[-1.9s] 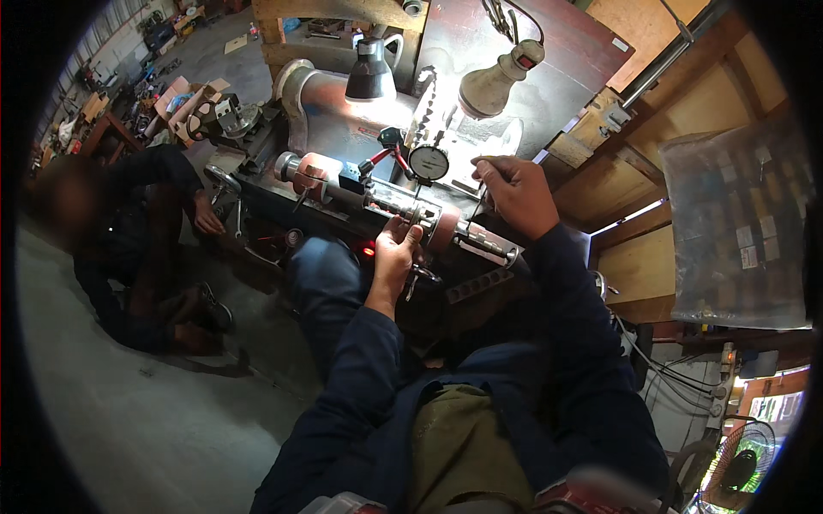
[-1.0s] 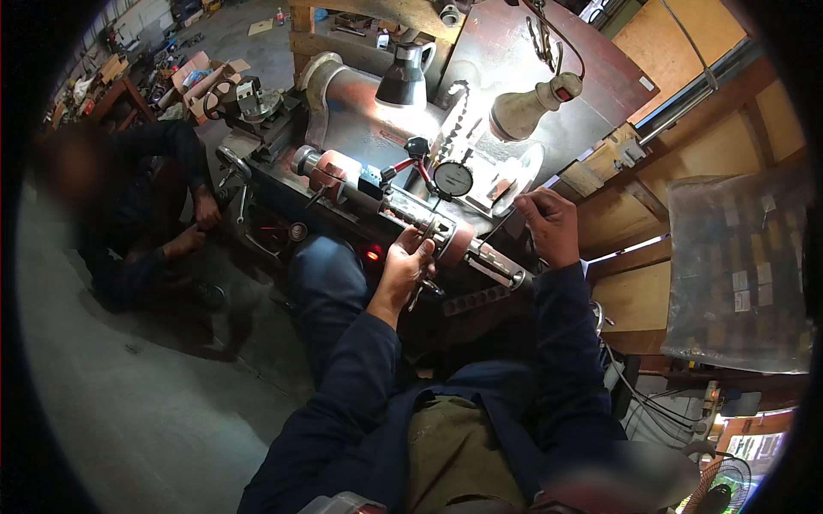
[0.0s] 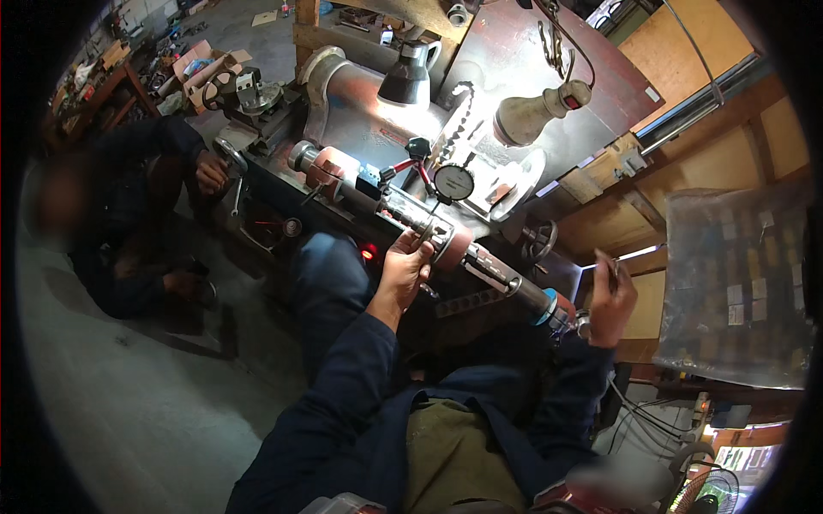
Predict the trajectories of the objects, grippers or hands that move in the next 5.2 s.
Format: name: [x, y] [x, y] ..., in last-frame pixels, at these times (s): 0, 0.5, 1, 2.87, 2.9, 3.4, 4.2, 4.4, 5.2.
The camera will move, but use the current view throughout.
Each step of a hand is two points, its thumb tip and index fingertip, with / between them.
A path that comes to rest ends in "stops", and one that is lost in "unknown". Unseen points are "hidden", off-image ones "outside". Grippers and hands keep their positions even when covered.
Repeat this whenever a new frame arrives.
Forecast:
thin metal hex key: [593, 266] hidden hidden [491, 233] [491, 234] [502, 224] hidden hidden hidden
right hand: [605, 266]/[600, 257] [602, 318]/[593, 313] [584, 337]/[580, 333] [520, 185]/[506, 187] [521, 185]/[507, 185] [526, 192]/[517, 197] [590, 213]/[574, 208] [613, 281]/[610, 275] [604, 303]/[597, 310]

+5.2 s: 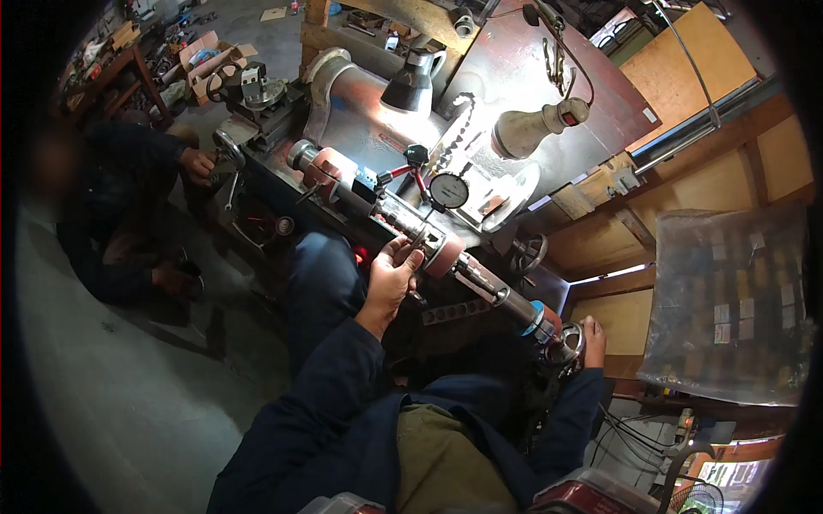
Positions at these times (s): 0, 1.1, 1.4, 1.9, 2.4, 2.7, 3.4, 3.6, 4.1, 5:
left hand: [419, 250]/[410, 241] [418, 245]/[417, 243] [419, 245]/[418, 243] [420, 245]/[419, 243] [421, 246]/[419, 244] [421, 246]/[420, 242] [422, 242]/[419, 239] [414, 246]/[412, 248] [404, 255]/[401, 254] [455, 363]/[477, 357]
right hand: [589, 317]/[581, 323] [472, 247]/[472, 242] [472, 248]/[471, 244] [470, 248]/[473, 242] [468, 244]/[474, 245] [469, 245]/[479, 246] [587, 345]/[588, 341] [568, 360]/[570, 353] [560, 359]/[562, 351] [576, 329]/[572, 326]

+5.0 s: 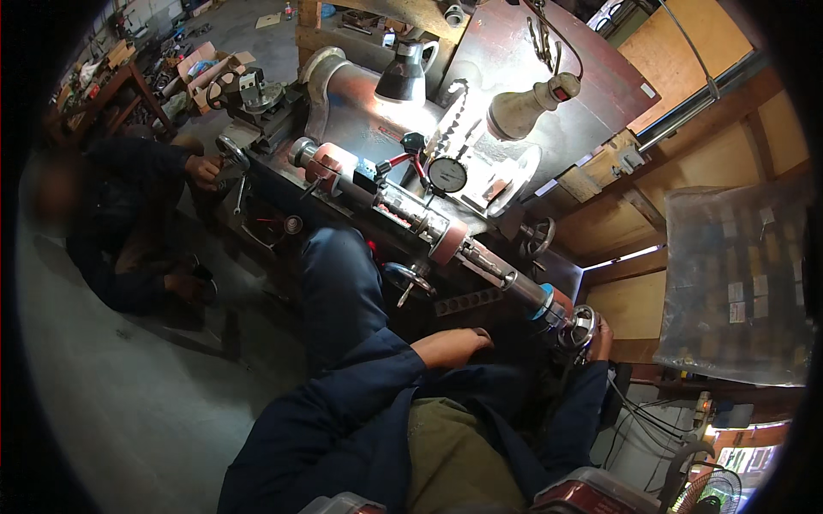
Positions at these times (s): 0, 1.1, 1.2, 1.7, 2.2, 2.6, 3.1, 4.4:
left hand: [469, 352]/[491, 346] [478, 347]/[479, 344] [480, 348]/[479, 346] [481, 356]/[471, 345] [464, 359]/[456, 341] stops
right hand: [591, 315]/[587, 312] [597, 341]/[589, 340] [602, 337]/[592, 336] [603, 321]/[603, 321] [498, 233]/[498, 229] [483, 241]/[484, 233] [489, 239]/[487, 233] [480, 239]/[486, 234]

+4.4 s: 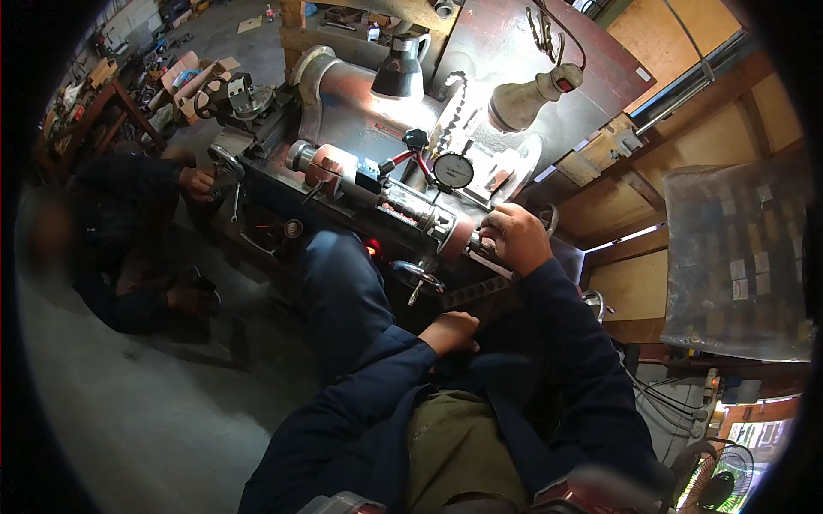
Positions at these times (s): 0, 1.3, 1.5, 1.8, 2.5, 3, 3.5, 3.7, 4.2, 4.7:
thin metal hex key: [482, 229] [483, 230] [488, 226] [591, 252] hidden hidden hidden hidden hidden hidden
left hand: [476, 349]/[468, 330] [473, 348]/[466, 330] [471, 349]/[465, 331] [472, 336]/[472, 326] [472, 333]/[478, 330] [471, 331]/[472, 328] [468, 336]/[472, 332] stops
right hand: [487, 232]/[492, 226] [487, 231]/[490, 230] [496, 225]/[501, 223] [598, 252]/[602, 251] [603, 300]/[601, 296] [583, 324]/[582, 320] [607, 319]/[602, 316] [609, 304]/[603, 302] [585, 318]/[580, 318] [607, 316]/[601, 311]

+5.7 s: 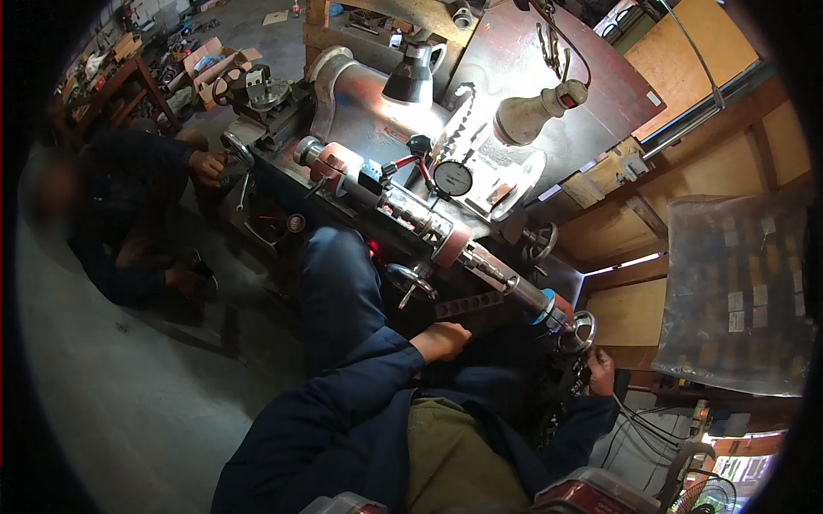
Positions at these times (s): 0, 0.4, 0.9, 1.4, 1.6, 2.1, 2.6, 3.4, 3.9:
left hand: [456, 348]/[459, 342] [459, 349]/[461, 343] [458, 348]/[461, 341] [494, 355]/[503, 346] [532, 354]/[541, 343] [371, 157]/[372, 146] [371, 172]/[377, 152] stops
right hand: [588, 352]/[582, 347] [604, 322]/[596, 326] [593, 315]/[585, 315] [619, 333]/[606, 332] [559, 334]/[541, 317] [480, 215]/[491, 199] [446, 203]/[447, 190] stops

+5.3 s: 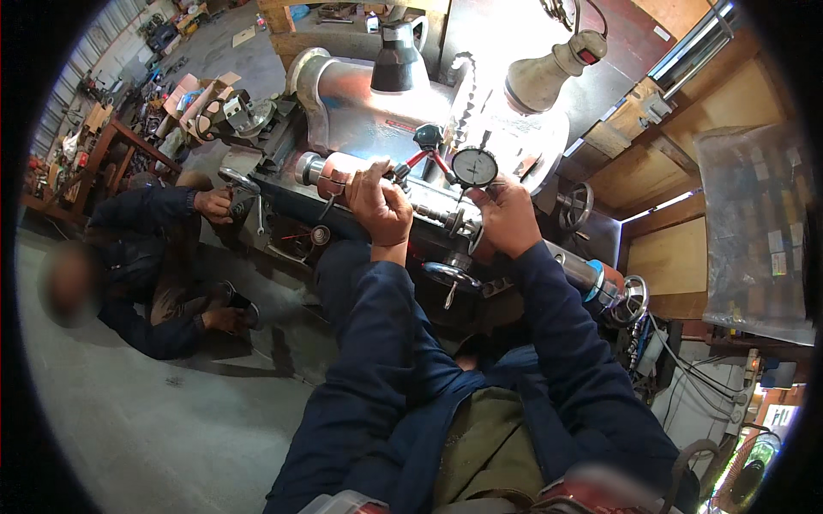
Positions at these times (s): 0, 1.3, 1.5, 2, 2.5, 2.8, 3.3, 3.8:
left hand: [384, 181]/[386, 159] [410, 237]/[412, 230] [526, 338]/[532, 330] [501, 341]/[505, 335] [502, 347]/[505, 339] [504, 345]/[506, 337] [524, 346]/[530, 339] [568, 334]/[575, 330]
right hand: [471, 195]/[472, 180] [634, 302]/[640, 293] [627, 288]/[628, 282] [635, 318]/[634, 312] [651, 287]/[647, 285] [638, 280]/[631, 279] [644, 302]/[641, 298] [604, 330]/[592, 296]

